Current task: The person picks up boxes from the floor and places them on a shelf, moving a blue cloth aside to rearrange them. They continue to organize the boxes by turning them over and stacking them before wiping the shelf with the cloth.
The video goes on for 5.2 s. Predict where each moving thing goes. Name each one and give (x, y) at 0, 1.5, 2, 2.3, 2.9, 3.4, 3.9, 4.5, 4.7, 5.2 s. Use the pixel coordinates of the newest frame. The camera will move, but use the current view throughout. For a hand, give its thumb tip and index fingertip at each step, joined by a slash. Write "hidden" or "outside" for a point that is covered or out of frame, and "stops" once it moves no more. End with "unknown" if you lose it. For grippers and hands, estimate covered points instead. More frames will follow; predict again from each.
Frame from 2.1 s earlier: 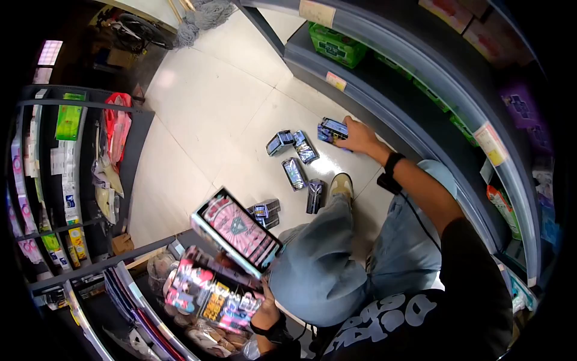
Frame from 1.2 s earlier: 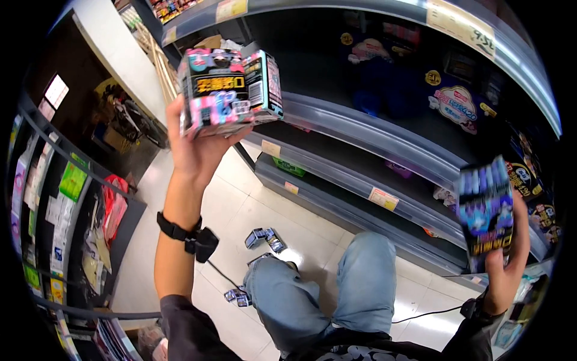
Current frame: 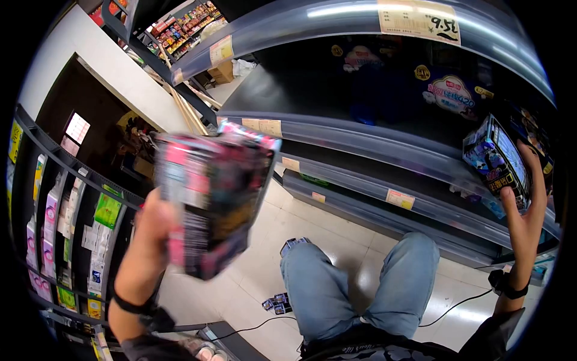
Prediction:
pink and black box: (206, 206) (330, 93) stops
black box with pink and teal trim: (255, 149) (315, 69) (315, 69) (315, 69) (315, 69) (315, 69) (318, 60) (260, 63) hidden hidden
purple and black box: (497, 161) (450, 92) (457, 103) (461, 108) (466, 117) (462, 112) (442, 101) (436, 99) stops
blue cloth: (371, 104) hidden (367, 108) (278, 151) (260, 92) (275, 97) stops
left hand: (146, 191)/(210, 159) (371, 113)/(369, 70) (350, 105)/(347, 83) (260, 143)/(264, 128) (249, 98)/(254, 75) (259, 111)/(277, 77) (313, 71)/(317, 54) (250, 55)/(256, 54) stops
right hand: (504, 189)/(522, 149) (451, 104)/(477, 79) (447, 96)/(485, 90) (454, 105)/(493, 102) (470, 146)/(493, 142) (463, 124)/(484, 111) (443, 112)/(468, 92) (438, 109)/(462, 90) stops

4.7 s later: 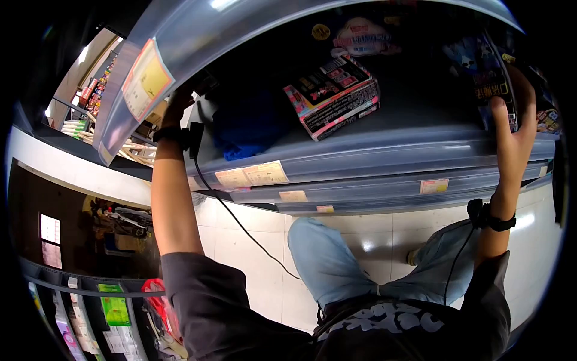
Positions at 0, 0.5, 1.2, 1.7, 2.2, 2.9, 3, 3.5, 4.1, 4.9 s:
purple and black box: (482, 79) (479, 80) (481, 79) (481, 79) (372, 221) (180, 185) (172, 171) (173, 131) (189, 103) (211, 84)
left hand: (183, 85)/(190, 79) (186, 82)/(187, 82) (182, 85)/(183, 86) (142, 120)/(147, 114) (342, 268)/(284, 177) (189, 209)/(182, 191) (179, 189)/(168, 174) (176, 139)/(157, 128) (193, 106)/(189, 97) (213, 96)/(195, 76)
right hand: (493, 95)/(507, 67) (492, 94)/(504, 66) (491, 96)/(506, 68) (490, 100)/(506, 70) (393, 257)/(394, 183) (406, 86)/(402, 54) (402, 95)/(397, 68) (404, 110)/(402, 107) (396, 116)/(394, 114) (396, 125)/(392, 117)

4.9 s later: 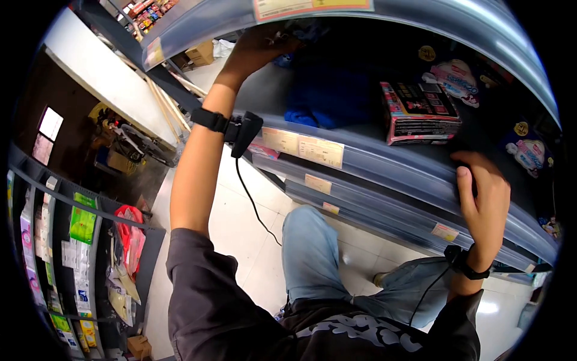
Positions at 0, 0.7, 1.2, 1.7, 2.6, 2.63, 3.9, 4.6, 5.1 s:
pink and black box: (420, 113) (420, 113) (436, 114) (454, 171) (242, 87) (244, 89) (241, 69) (264, 50) hidden
purple and black box: (296, 41) (462, 81) (475, 106) (505, 115) (443, 121) stops
left hand: (299, 52)/(286, 25) (438, 74)/(426, 47) (427, 132)/(405, 80) (410, 204)/(429, 102) (241, 110)/(210, 74) (243, 111)/(210, 77) (237, 78)/(238, 59) (258, 44)/(249, 35) (232, 197)/(228, 188)
right hand: (463, 167)/(460, 159) (474, 152)/(502, 115) (486, 141)/(503, 115) (496, 138)/(517, 120) (478, 148)/(481, 116) (478, 149)/(481, 117) (465, 164)/(484, 130) (464, 169)/(485, 130) (441, 182)/(479, 134)

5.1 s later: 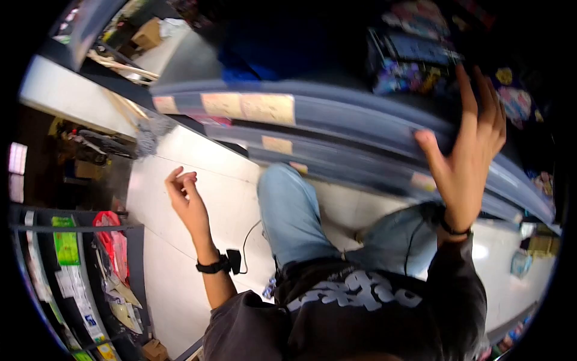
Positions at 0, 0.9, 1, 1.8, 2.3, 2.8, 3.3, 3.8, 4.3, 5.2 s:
purple and black box: hidden (269, 285) (269, 285) (264, 279) (251, 281) (223, 240) (235, 260) (218, 243) (188, 234) (177, 213)
purple and black box: hidden (280, 278) (280, 278) (274, 269) (256, 273) (235, 232) (248, 247) (235, 226) (219, 194) (242, 182)
purple and black box: hidden hidden hidden (275, 224) (275, 224) (275, 224) (280, 222) (286, 220) (300, 230) (318, 212)
left hand: (187, 177)/(182, 168) (262, 283)/(254, 277) (269, 287)/(257, 291) (279, 269)/(269, 275) (253, 277)/(256, 281) (218, 247)/(224, 237) (231, 268)/(235, 254) (212, 259)/(219, 236) (189, 246)/(193, 216) (201, 175)/(210, 135)
right hand: (418, 128)/(460, 74) (430, 111)/(468, 68) (420, 119)/(458, 74) (380, 161)/(399, 140) (349, 174)/(353, 173) (301, 221)/(305, 221) (287, 232)/(286, 216) (291, 228)/(291, 213) (298, 228)/(306, 213) (303, 206)/(315, 195)

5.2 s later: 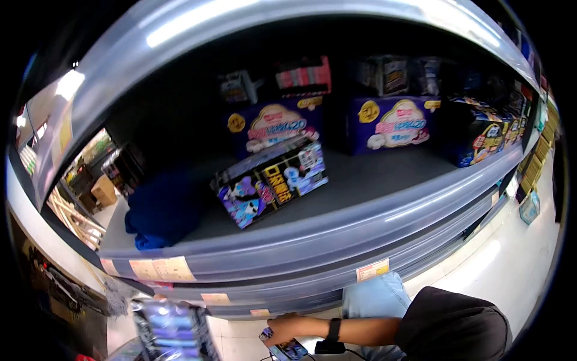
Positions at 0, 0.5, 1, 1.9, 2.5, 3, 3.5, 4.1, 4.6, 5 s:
purple and black box: (126, 353) (118, 319) (103, 314) (84, 307) (80, 296) (78, 293) (83, 292) (82, 292) (83, 295) (84, 297)
purple and black box: (176, 331) (138, 256) (113, 273) (98, 293) (101, 289) (100, 290) (101, 288) (99, 286) (96, 290) (102, 296)
purple and black box: (283, 345) (249, 343) (209, 294) (92, 213) (140, 154) hidden hidden (130, 171) (149, 135) (160, 133)
left hand: (141, 326)/(142, 292) (121, 307)/(128, 264) (115, 323)/(106, 293) (117, 318)/(102, 297) (122, 314)/(105, 294) (115, 317)/(97, 295) (112, 313)/(98, 289) (108, 311)/(97, 289) (105, 316)/(96, 293) (105, 322)/(100, 302)
right hand: (267, 344)/(278, 330) (277, 349)/(233, 286) (257, 338)/(280, 211) (78, 230)/(66, 173) (119, 153)/(133, 132) (152, 126)/(157, 125) (104, 219)/(112, 186) (125, 179)/(142, 154) (139, 139)/(147, 123) (153, 128)/(154, 108)

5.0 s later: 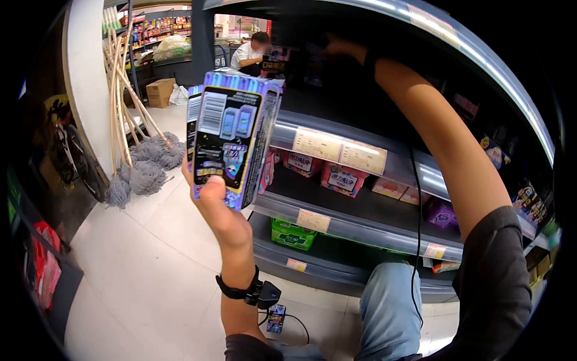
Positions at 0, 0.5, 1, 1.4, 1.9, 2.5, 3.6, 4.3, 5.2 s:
purple and black box: (194, 126) (228, 120) (265, 116) (264, 111) (267, 106) (299, 64) (303, 66) (302, 72) (314, 86)
purple and black box: (234, 140) (257, 132) (329, 77) (335, 64) (330, 61) hidden (345, 97) (348, 105) (373, 76)
left hand: (205, 176)/(210, 148) (235, 171)/(233, 140) (242, 140)/(240, 112) (251, 140)/(229, 114) (237, 114)/(232, 92) (304, 76)/(288, 63) (310, 80)/(303, 65) (313, 68)/(286, 57) (309, 96)/(290, 59)
right hand: (317, 55)/(321, 42) (302, 55)/(304, 60) (339, 69)/(325, 65) (333, 48)/(325, 48) (324, 50)/(321, 48) (346, 61)/(346, 57) (338, 68)/(342, 57) (350, 76)/(346, 77) (383, 61)/(379, 59)

